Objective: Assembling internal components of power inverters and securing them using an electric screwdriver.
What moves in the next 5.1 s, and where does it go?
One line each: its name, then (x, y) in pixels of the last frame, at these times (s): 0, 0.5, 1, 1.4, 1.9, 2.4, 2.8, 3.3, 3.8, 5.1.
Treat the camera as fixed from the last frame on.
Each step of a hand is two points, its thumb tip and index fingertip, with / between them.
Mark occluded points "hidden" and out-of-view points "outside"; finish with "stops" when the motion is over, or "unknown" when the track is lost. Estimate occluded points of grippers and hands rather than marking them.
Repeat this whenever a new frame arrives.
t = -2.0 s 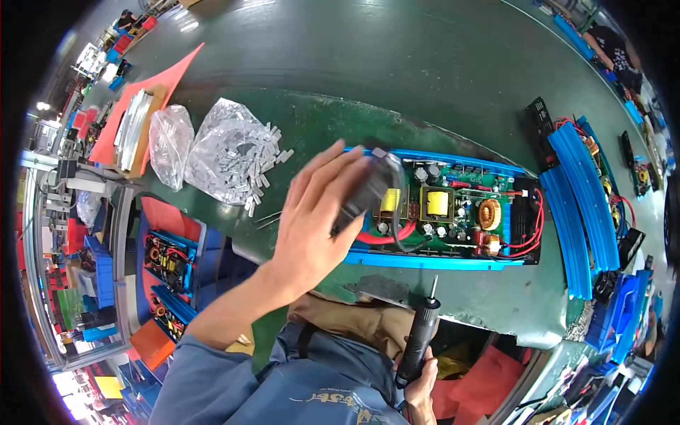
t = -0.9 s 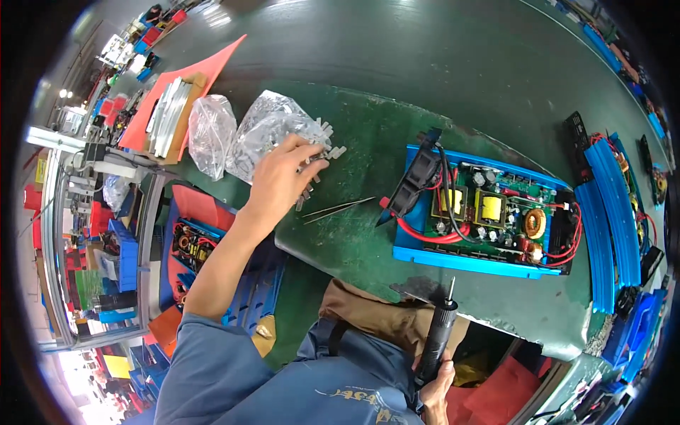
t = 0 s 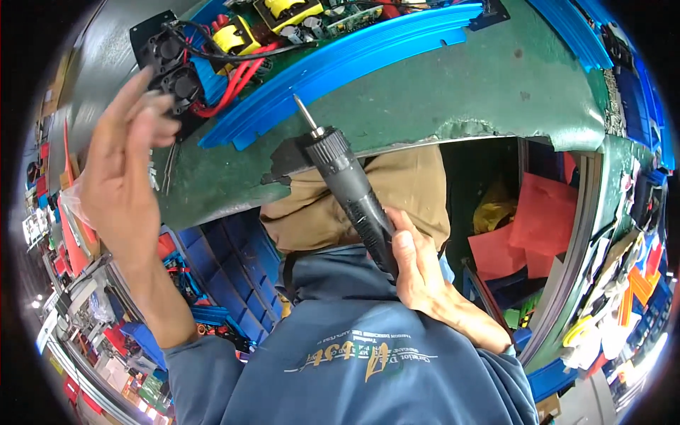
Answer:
black electric screwdriver: (353, 197) (340, 189) (353, 209) (353, 220) (357, 224) (366, 224) (394, 211) (406, 197) (412, 190) (316, 195)
black end panel with fans: (170, 69) (170, 69) (170, 69) (170, 69) (170, 69) (170, 69) (156, 36) outside (182, 31) (155, 52)
small metal clamp strip: (154, 98) (232, 62) (279, 69) (285, 74) hidden hidden hidden hidden hidden hidden
left hand: (140, 111)/(144, 85) (217, 80)/(210, 67) (254, 86)/(244, 79) (259, 93)/(253, 93) (258, 92)/(249, 89) (260, 86)/(271, 57) (196, 74)/(180, 36) (215, 46)/(213, 9) (175, 87)/(140, 50) (110, 131)/(115, 126)
right hand: (387, 233)/(372, 205) (381, 220)/(360, 204) (398, 227)/(357, 239) (399, 222)/(337, 244) (402, 219)/(333, 253) (397, 222)/(336, 244) (426, 228)/(384, 238) (441, 219)/(399, 214) (446, 216)/(406, 198) (359, 223)/(344, 204)

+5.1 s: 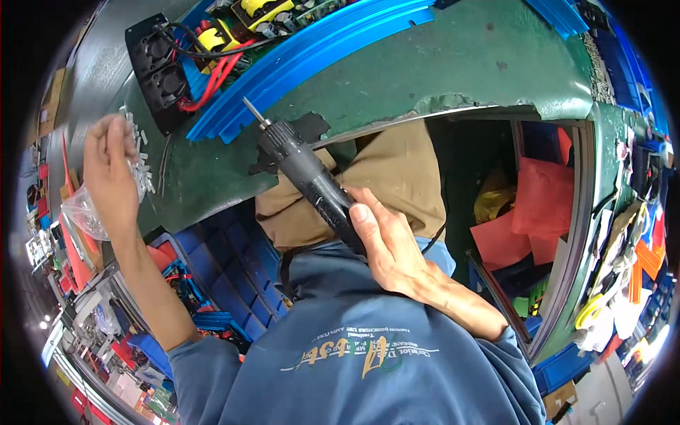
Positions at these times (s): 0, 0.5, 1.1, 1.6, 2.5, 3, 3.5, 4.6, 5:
open blue power inverter with circuit board: (287, 32) (287, 32) (287, 32) (287, 32) (287, 32) (292, 17) (314, 30) (329, 18) (331, 19)
black electric screwdriver: (311, 183) (317, 187) (339, 211) (351, 214) (357, 219) (452, 185) (512, 91) (535, 50) (531, 51)
black end panel with fans: (159, 72) (159, 72) (159, 72) (159, 72) (159, 72) (182, 89) (211, 110) outside (482, 5)
small metal clamp strip: (123, 112) (224, 86) (248, 91) (246, 88) hidden hidden hidden hidden hidden
left hand: (113, 133)/(118, 128) (208, 94)/(202, 87) (232, 110)/(229, 105) (220, 122)/(221, 106) (224, 153)/(236, 102) outside/(209, 6) outside/(209, 33) (257, 104)/(227, 86) (276, 111)/(239, 93)
right hand: (353, 205)/(340, 192) (353, 213)/(345, 192) (372, 212)/(339, 230) (378, 201)/(333, 226) (372, 212)/(335, 231) (471, 201)/(430, 197) (510, 136)/(529, 105) (499, 9)/outside unknown

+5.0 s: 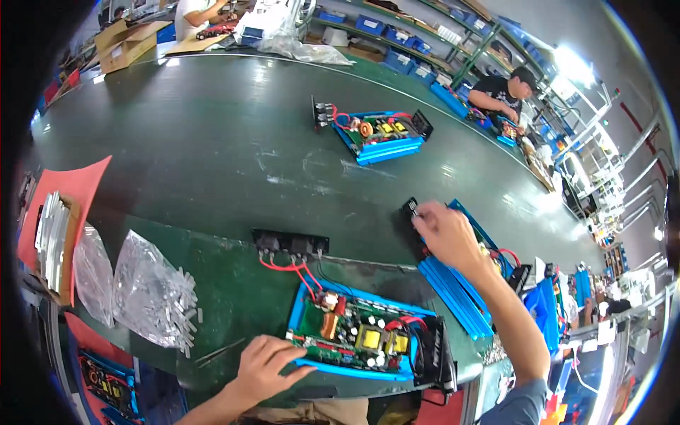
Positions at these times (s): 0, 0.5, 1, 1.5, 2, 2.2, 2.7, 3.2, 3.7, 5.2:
open blue power inverter with circuit board: (356, 336) (356, 336) (356, 336) (356, 336) (356, 336) (356, 336) (354, 331) (358, 318) (355, 317) (349, 332)
second open blue power inverter: (378, 135) (375, 131) (449, 170) (505, 277) (509, 264) stops
metal tweezers: (218, 352) (218, 352) (218, 352) (218, 352) (218, 352) (218, 352) (218, 352) (218, 352) (218, 352) (205, 372)
black end panel with fans: (430, 353) (430, 353) (430, 353) (430, 353) (430, 353) (430, 353) (434, 343) (438, 331) (436, 315) (423, 323)
black end panel with sockets: (290, 243) (290, 243) (290, 243) (290, 243) (290, 243) (290, 243) (290, 243) (316, 240) (252, 285) hidden
left hand: (309, 369)/(299, 355) (306, 376)/(302, 362) (308, 367)/(296, 355) (304, 360)/(292, 352) (306, 363)/(297, 356) (303, 365)/(293, 359) (303, 367)/(291, 357) (307, 246)/(297, 221) (253, 297)/(236, 276) (220, 378)/(223, 369)
right hand: (418, 220)/(422, 213) (385, 135)/(378, 146) (471, 172)/(470, 191) (522, 278)/(520, 288) (532, 273)/(528, 268) (538, 259)/(537, 256) (414, 377)/(421, 363) (428, 346)/(432, 331) (432, 340)/(442, 314) (212, 332)/(204, 329)

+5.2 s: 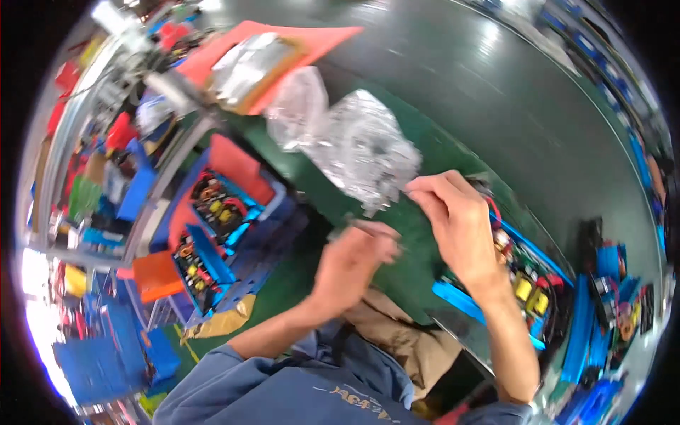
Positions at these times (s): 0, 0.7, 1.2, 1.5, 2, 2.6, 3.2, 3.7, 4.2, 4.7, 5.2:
black electric screwdriver: (545, 370) (545, 370) (545, 370) (530, 367) (445, 363) (451, 361) (450, 373) (455, 374) (455, 373) (458, 379) (458, 381)
metal tweezers: (372, 232) (500, 318) (519, 329) (505, 311) (500, 296) (512, 306) (526, 317) (521, 320) (531, 322) stops
small metal clamp strip: (405, 190) (489, 339) (500, 334) (499, 304) (497, 293) (504, 304) (510, 316) stops
left hand: (383, 245)/(390, 240) (474, 317)/(476, 302) (485, 313)/(486, 304) (482, 283)/(491, 279) (493, 278)/(501, 269) (488, 284)/(498, 279) (489, 314)/(505, 311) (488, 316)/(511, 316) (496, 315)/(513, 312) stops
right hand: (420, 196)/(416, 188) (488, 343)/(494, 332) (516, 369)/(531, 365) (505, 381)/(527, 380) (421, 384)/(437, 368) (443, 387)/(432, 368) (451, 396)/(420, 378) (454, 399)/(425, 376) (453, 398)/(422, 377) (463, 398)/(419, 379) (460, 397)/(414, 384)

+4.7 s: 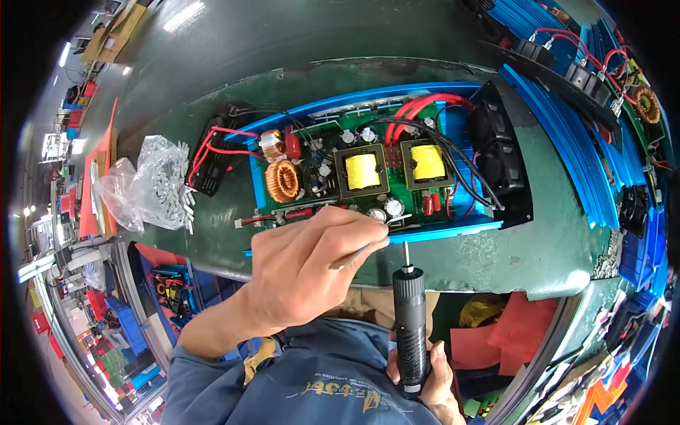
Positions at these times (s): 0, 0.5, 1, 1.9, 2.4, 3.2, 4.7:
black electric screwdriver: (410, 327) (412, 329) (404, 324) (409, 323) (510, 311) (564, 245) (504, 289)
metal tweezers: (359, 251) (353, 254) (387, 251) (212, 220) (174, 212) hidden (294, 219)
left hand: (377, 241)/(375, 226) (376, 240)/(374, 227) (361, 250)/(374, 222) (373, 262)/(404, 227) (185, 194)/(180, 185) (293, 271)/(294, 252) (308, 222)/(304, 212)
right hand: (445, 341)/(386, 333) (448, 336)/(379, 344) (400, 358)/(382, 336) (437, 342)/(379, 335) (501, 332)/(500, 305) (303, 305)/(294, 279) (477, 319)/(512, 296)

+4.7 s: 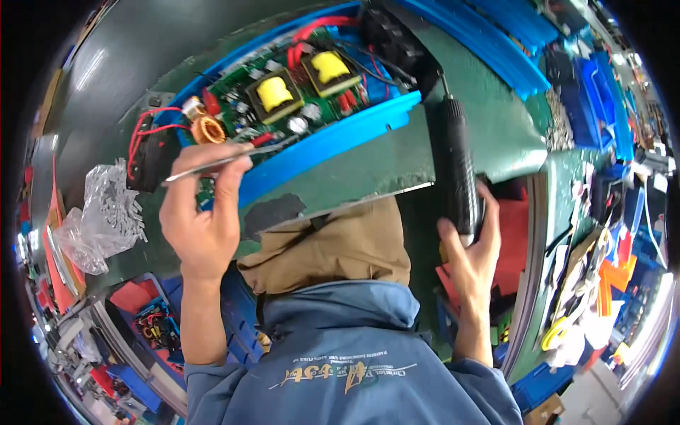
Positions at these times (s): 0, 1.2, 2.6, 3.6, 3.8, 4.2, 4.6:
black electric screwdriver: (458, 170) (357, 231) (368, 243) (364, 239) (362, 240) (360, 247) (356, 247)
metal tweezers: (223, 161) (204, 150) (274, 153) (261, 182) (268, 190) (307, 208) (315, 214)
small metal clamp strip: (289, 139) (261, 139) (311, 125) (287, 137) hidden hidden hidden
left hand: (237, 161)/(229, 151) (221, 150)/(212, 135) (275, 156)/(267, 141) (271, 169)/(264, 152) (266, 181)/(259, 149) (280, 194)/(287, 149) (282, 195)/(289, 152)
right hand: (448, 218)/(472, 184) (370, 265)/(355, 250) (419, 254)/(376, 265) (417, 263)/(378, 270) (378, 295)/(378, 278) (412, 272)/(373, 273) (398, 265)/(358, 275)

